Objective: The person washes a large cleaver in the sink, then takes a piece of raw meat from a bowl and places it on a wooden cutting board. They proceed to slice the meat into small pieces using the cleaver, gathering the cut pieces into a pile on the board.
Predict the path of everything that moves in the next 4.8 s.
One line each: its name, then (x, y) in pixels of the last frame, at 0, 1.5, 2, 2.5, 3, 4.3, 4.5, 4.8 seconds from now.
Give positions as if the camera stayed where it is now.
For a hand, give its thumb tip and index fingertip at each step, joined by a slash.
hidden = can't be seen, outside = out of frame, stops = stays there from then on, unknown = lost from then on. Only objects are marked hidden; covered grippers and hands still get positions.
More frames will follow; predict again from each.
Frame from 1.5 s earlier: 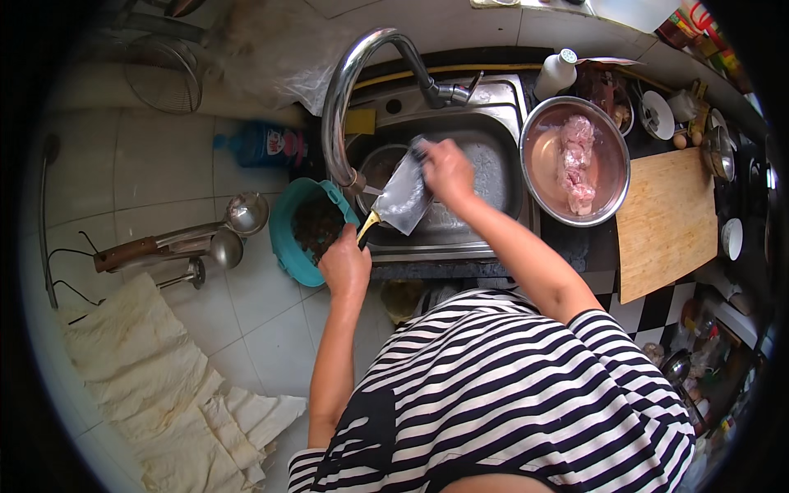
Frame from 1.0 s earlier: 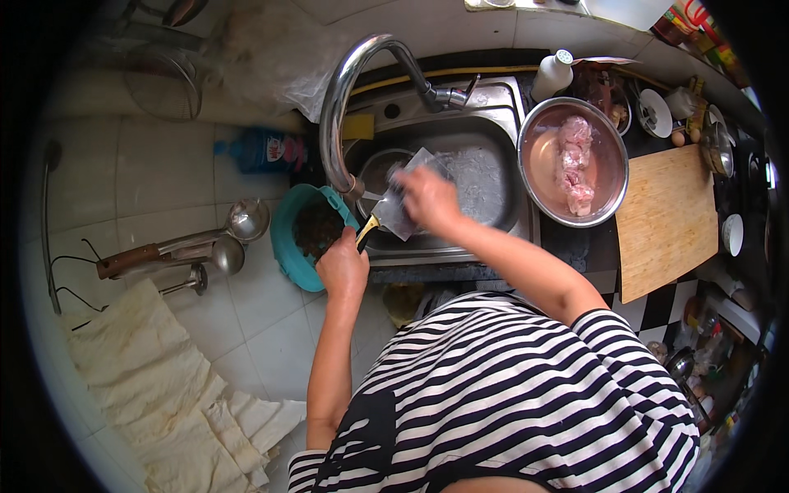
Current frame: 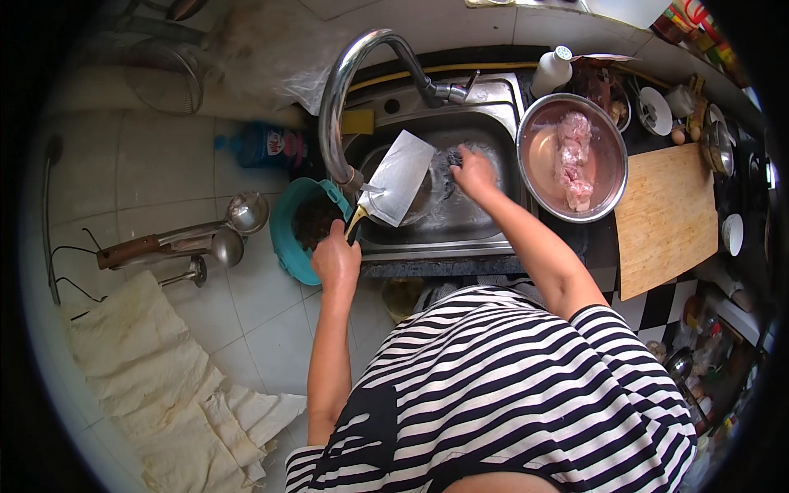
large steel cleaver: (397, 181) (462, 221) (702, 251) (700, 243) (695, 223) (689, 215) stops
dark scouring pad: (454, 160) (497, 182) stops
large piece of raw meat: (573, 160) (573, 160) (573, 160) (558, 156) (553, 157) (563, 175) (570, 177) (564, 172)
left hand: (352, 242)/(341, 228) (408, 327)/(391, 306) (454, 328)/(436, 302) (556, 177)/(531, 155) (551, 164)/(547, 159) (545, 171)/(556, 172) (559, 172)/(567, 173) (559, 172)/(561, 172)
right hand: (454, 168)/(461, 148) (491, 263)/(484, 235) (674, 292)/(683, 270) (691, 272)/(695, 263) (687, 263)/(696, 248) (563, 177)/(560, 172) (584, 160)/(580, 155) (602, 140)/(596, 140)

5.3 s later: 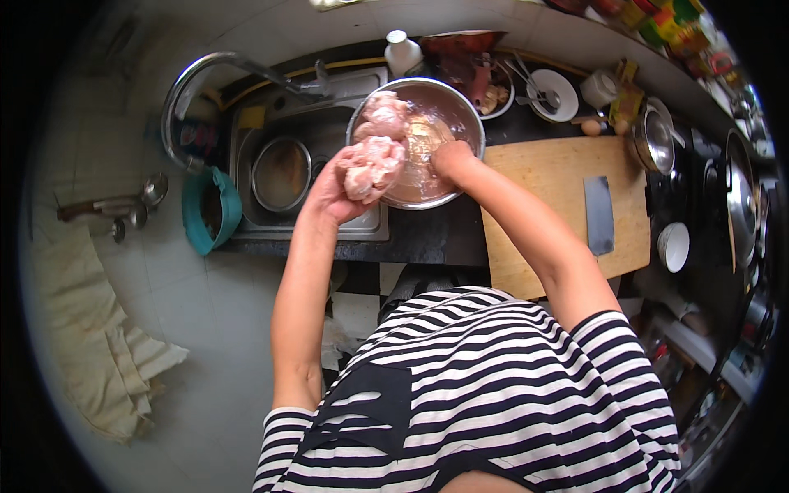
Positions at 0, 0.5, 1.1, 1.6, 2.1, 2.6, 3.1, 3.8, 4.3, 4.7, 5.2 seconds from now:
large piece of raw meat: (377, 148) (362, 146) (372, 151) (368, 161) (387, 161) (432, 147) (438, 148) (430, 166) (430, 177) (429, 174) (424, 156)
left hand: (350, 146)/(376, 148) (330, 139)/(363, 138) (342, 155)/(372, 147) (342, 163)/(376, 159) (367, 158)/(390, 153) (422, 149)/(425, 147) (403, 143)/(413, 150) (436, 170)/(435, 145) (434, 184)/(429, 162) (435, 189)/(428, 164) (415, 178)/(415, 143)
right hand: (442, 168)/(444, 166) (407, 143)/(413, 150) (383, 145)/(383, 147) (398, 135)/(408, 140) (498, 160)/(500, 161) (426, 132)/(423, 125) (442, 126)/(419, 133) (423, 107)/(414, 94) (422, 122)/(422, 114) (424, 125)/(424, 118) (437, 109)/(442, 107)

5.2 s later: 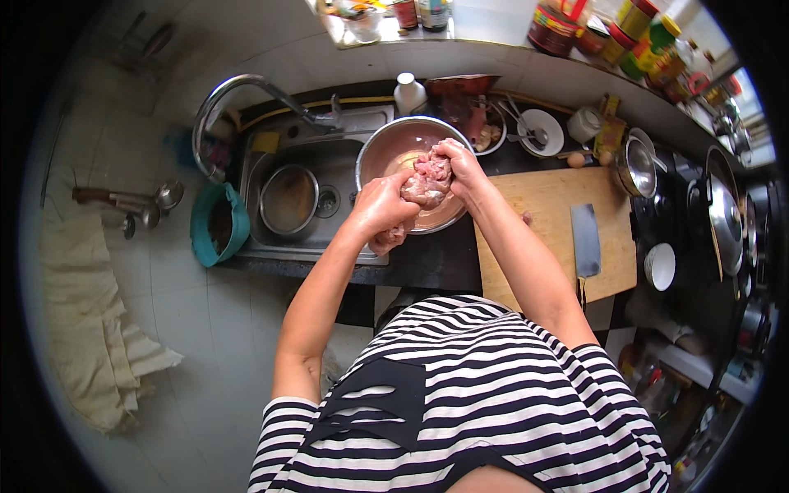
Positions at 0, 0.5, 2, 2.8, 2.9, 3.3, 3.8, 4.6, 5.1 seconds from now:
large steel cleaver: (586, 242) (586, 242) (595, 234) (597, 242) (603, 244) (591, 245) (609, 247) (625, 260) (610, 262)
large piece of raw meat: (422, 189) (472, 194) (496, 252) (494, 228) (495, 237) (496, 243) (502, 248) (484, 224) (484, 224)
thin scrap of raw meat: hidden hidden hidden (575, 235) (575, 234) (575, 234) (575, 234) (567, 227) (566, 250)
ragged bit of raw meat: hidden (497, 202) (520, 196) stops
left hand: (413, 207)/(414, 176) (448, 209)/(466, 183) (482, 272)/(482, 243) (490, 256)/(483, 221) (484, 259)/(488, 222) (493, 257)/(487, 232) (505, 255)/(497, 232) (563, 234)/(561, 228) (549, 270)/(558, 260)
right hand: (434, 147)/(438, 145) (500, 184)/(499, 181) (581, 287)/(592, 260) (594, 276)/(591, 265) (598, 280)/(595, 268) (585, 280)/(580, 269) (597, 284)/(595, 272) (608, 299)/(606, 294) (600, 300)/(598, 296)

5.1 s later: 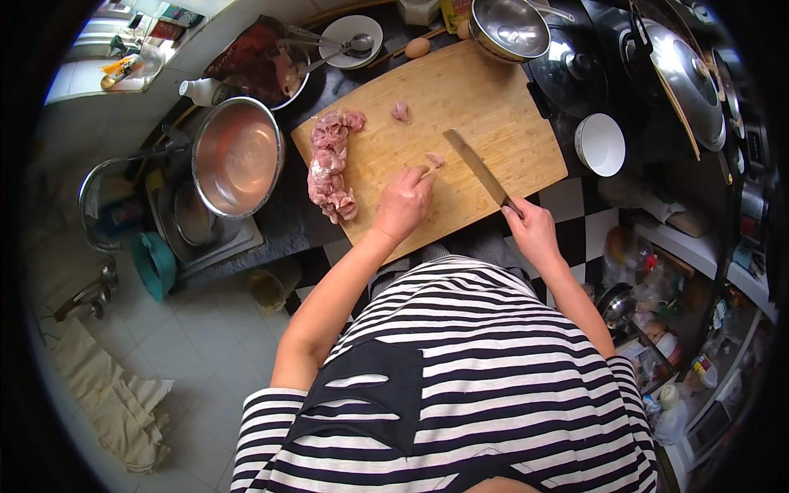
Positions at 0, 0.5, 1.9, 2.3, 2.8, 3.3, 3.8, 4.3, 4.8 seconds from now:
large steel cleaver: (476, 166) (458, 167) (435, 160) (453, 164) (494, 135) (467, 152) (444, 180) (446, 180) (444, 191)
small chunk of raw meat: hidden (385, 209) (385, 209) (385, 209) (393, 201) (423, 181) stops
left hand: (426, 189)/(433, 173) (438, 182)/(443, 166) (434, 182)/(441, 166) (425, 202)/(426, 186) (396, 207)/(389, 197) (419, 186)/(422, 184) (422, 181)/(412, 181) (409, 181)/(407, 181) (421, 203)/(426, 185)
right hand: (508, 209)/(508, 202) (493, 200)/(495, 194) (478, 190)/(480, 190) (488, 198)/(491, 194) (515, 176)/(516, 173) (493, 189)/(498, 188) (473, 213)/(476, 211) (475, 214)/(479, 213) (493, 207)/(494, 205)

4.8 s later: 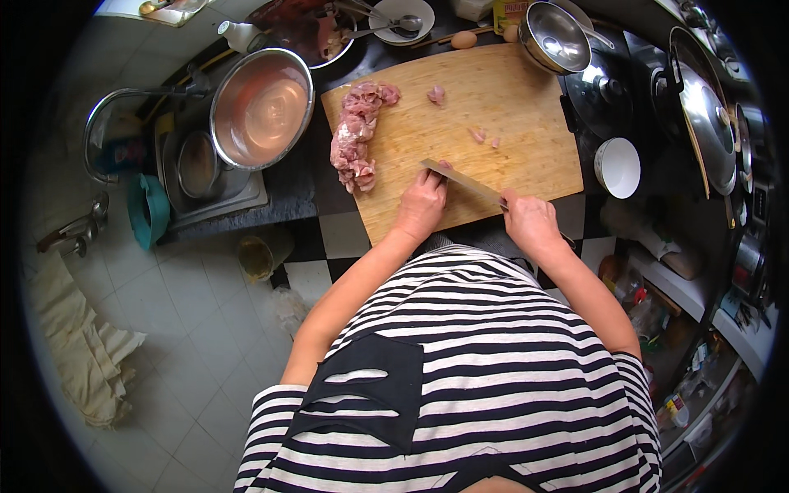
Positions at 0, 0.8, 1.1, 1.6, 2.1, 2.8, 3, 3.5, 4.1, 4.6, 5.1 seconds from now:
large steel cleaver: (464, 181) (455, 179) (456, 180) (461, 171) (454, 180) (476, 148) (513, 138) (486, 166) (488, 158) (473, 154) (473, 163)
small chunk of raw meat: (436, 95) (436, 95) (436, 95) (436, 95) (436, 95) (436, 95) (436, 95) (435, 93) (428, 166) (428, 162) (440, 165)
small chunk of raw meat: (441, 169) (439, 173) (440, 173) (439, 170) (433, 174) (437, 172) (461, 144) hidden hidden hidden hidden
left hand: (437, 190)/(445, 172) (433, 194)/(441, 176) (435, 195)/(441, 180) (431, 194)/(439, 178) (430, 193)/(435, 180) (427, 194)/(435, 177) (453, 172)/(462, 156) (436, 97)/(427, 93) (432, 156)/(429, 184) (427, 168)/(421, 163) (432, 181)/(440, 170)
right hand: (509, 206)/(509, 204) (504, 200)/(504, 200) (501, 202)/(500, 202) (500, 191)/(502, 191) (502, 203)/(501, 203) (506, 185)/(511, 186) (521, 180)/(523, 181) (503, 205)/(504, 205) (507, 196)/(509, 197) (501, 191)/(505, 192) (501, 200)/(507, 200)

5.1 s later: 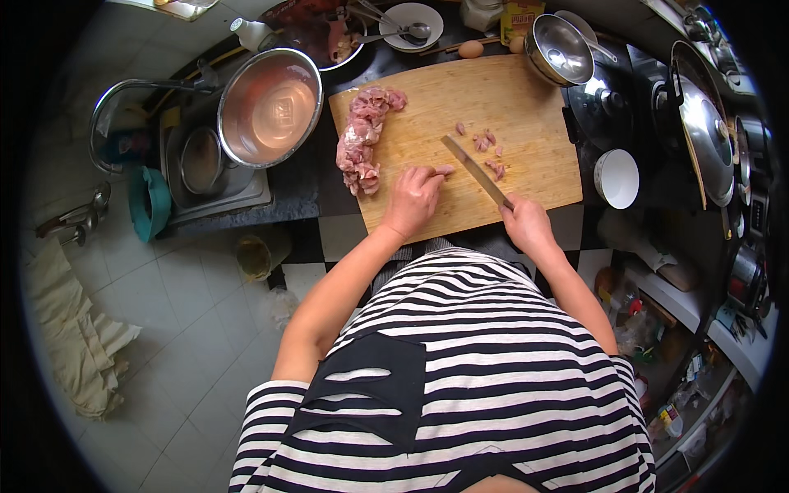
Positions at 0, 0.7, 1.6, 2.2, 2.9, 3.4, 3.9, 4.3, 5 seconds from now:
large steel cleaver: (475, 170) (464, 188) (459, 162) (458, 186) (463, 170) (446, 183) (494, 137) (524, 150) (479, 168)
small chunk of raw meat: (443, 171) (442, 177) (439, 176) (434, 182) (434, 178) (428, 179) (448, 171) hidden hidden
left hand: (434, 187)/(443, 176) (438, 200)/(444, 185) (439, 202)/(446, 185) (435, 203)/(440, 189) (431, 208)/(436, 190) (429, 203)/(433, 189) (444, 192)/(452, 174) (457, 132)/(457, 126) (441, 170)/(436, 162)
right hand: (502, 207)/(507, 207) (511, 210)/(514, 209) (495, 188)/(497, 187) (506, 206)/(508, 205) (498, 200)/(502, 199) (490, 208)/(491, 207) (507, 178)/(508, 175) (526, 195)/(527, 197) (498, 209)/(503, 210)

